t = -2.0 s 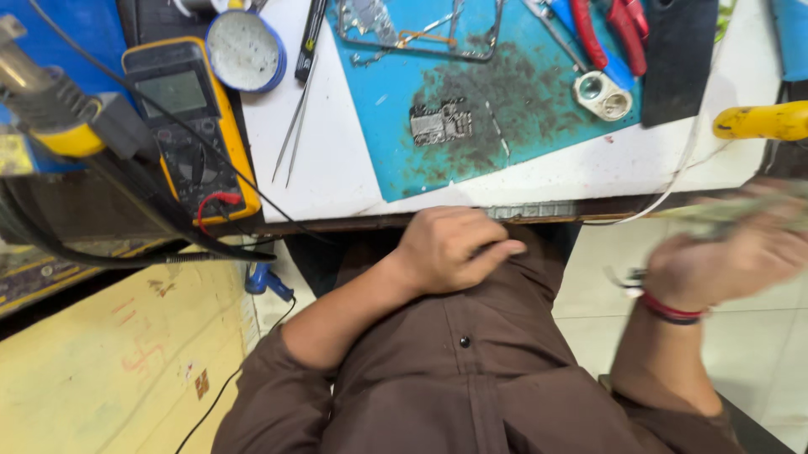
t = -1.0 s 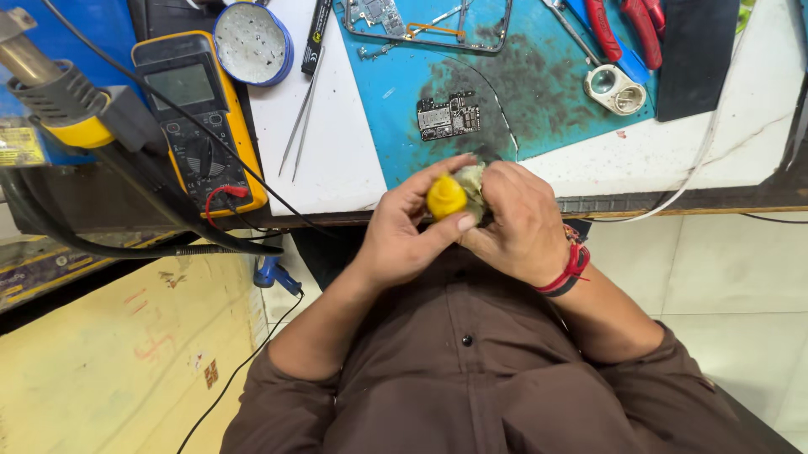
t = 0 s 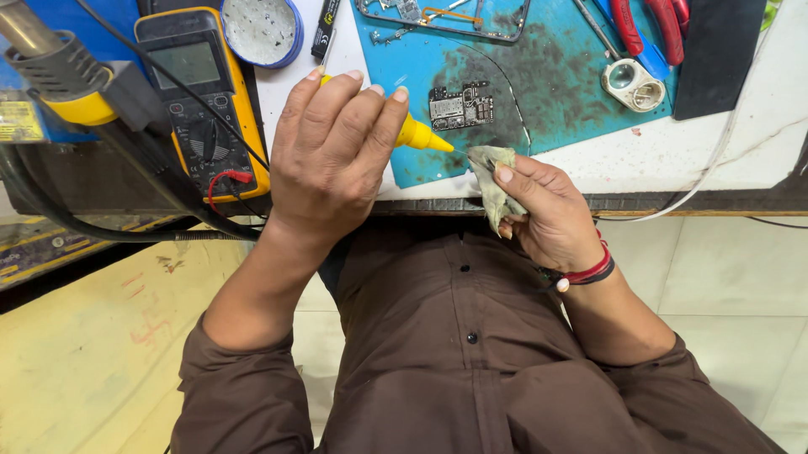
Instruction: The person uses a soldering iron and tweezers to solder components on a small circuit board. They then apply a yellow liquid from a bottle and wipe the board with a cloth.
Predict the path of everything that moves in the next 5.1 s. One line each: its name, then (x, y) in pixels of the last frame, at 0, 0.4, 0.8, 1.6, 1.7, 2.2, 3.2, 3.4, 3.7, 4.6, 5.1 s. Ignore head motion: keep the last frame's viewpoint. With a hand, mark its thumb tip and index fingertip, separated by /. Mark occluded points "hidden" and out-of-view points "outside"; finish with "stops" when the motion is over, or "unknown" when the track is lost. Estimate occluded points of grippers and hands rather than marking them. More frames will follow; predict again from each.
yellow squeeze bottle: (385, 121) (383, 135) (335, 94) (333, 100) stops
stained pale green cloth: (492, 183) (483, 188) (509, 173) (489, 121) (491, 129) (491, 113) (496, 123) (492, 120) (483, 117) (492, 129) (531, 129)
small black circuit board: (461, 107) (461, 107) (461, 107) (462, 107) (464, 107) (465, 106) (470, 109) (468, 110) (468, 106) (473, 118) (478, 125)
left hand: (376, 131)/(395, 93) (373, 142)/(392, 107) (365, 101)/(321, 64) (462, 131)/(465, 91) (463, 132)/(465, 93) (465, 131)/(466, 91) (469, 135)/(473, 96) (468, 136)/(470, 96) (466, 136)/(467, 96) (462, 140)/(476, 99) (479, 153)/(471, 73)
right hand: (503, 170)/(477, 158) (492, 176)/(464, 167) (523, 162)/(498, 146) (488, 160)/(491, 141) (489, 159)/(492, 141) (490, 154)/(494, 144) (495, 152)/(494, 141) (491, 154)/(487, 140) (487, 160)/(485, 145) (492, 157)/(494, 150) (536, 134)/(532, 127)

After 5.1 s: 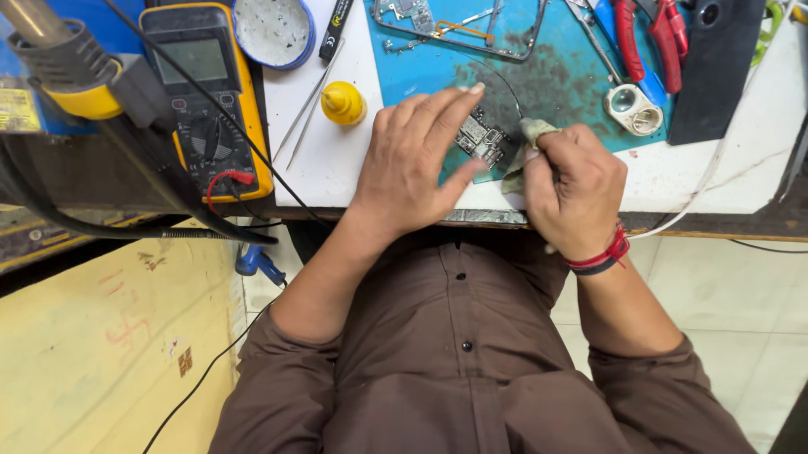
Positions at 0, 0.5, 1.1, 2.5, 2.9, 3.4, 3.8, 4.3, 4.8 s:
stained pale green cloth: (530, 144) (503, 138) (490, 140) (487, 150) (490, 154) (529, 144) (529, 153) (485, 142) (487, 130)
left hand: (478, 164)/(476, 87) (487, 174)/(478, 82) (484, 177)/(479, 81) (478, 177)/(480, 108) (477, 176)/(479, 111) (489, 179)/(471, 112) (470, 161)/(476, 110) (466, 161)/(471, 120) (465, 161)/(472, 121)
right hand: (534, 149)/(531, 142) (504, 162)/(498, 147) (495, 171)/(486, 149) (497, 177)/(489, 161) (498, 182)/(487, 163) (534, 160)/(529, 152) (525, 167)/(528, 165) (486, 176)/(487, 164) (489, 173)/(494, 168)

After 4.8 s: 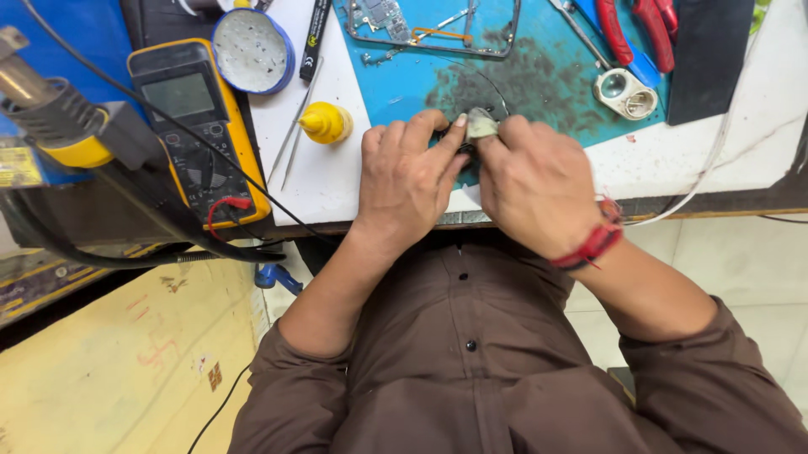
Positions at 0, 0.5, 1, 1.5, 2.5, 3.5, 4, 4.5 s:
stained pale green cloth: (481, 126) (479, 123) (480, 127) (484, 149) (487, 147) (487, 128) (486, 132) (531, 128)
right hand: (488, 169)/(492, 164) (488, 170)/(491, 158) (481, 171)/(484, 157) (483, 169)/(489, 157) (484, 164)/(491, 161) (492, 148)/(488, 138) (493, 149)/(487, 138) (523, 137)/(529, 132)

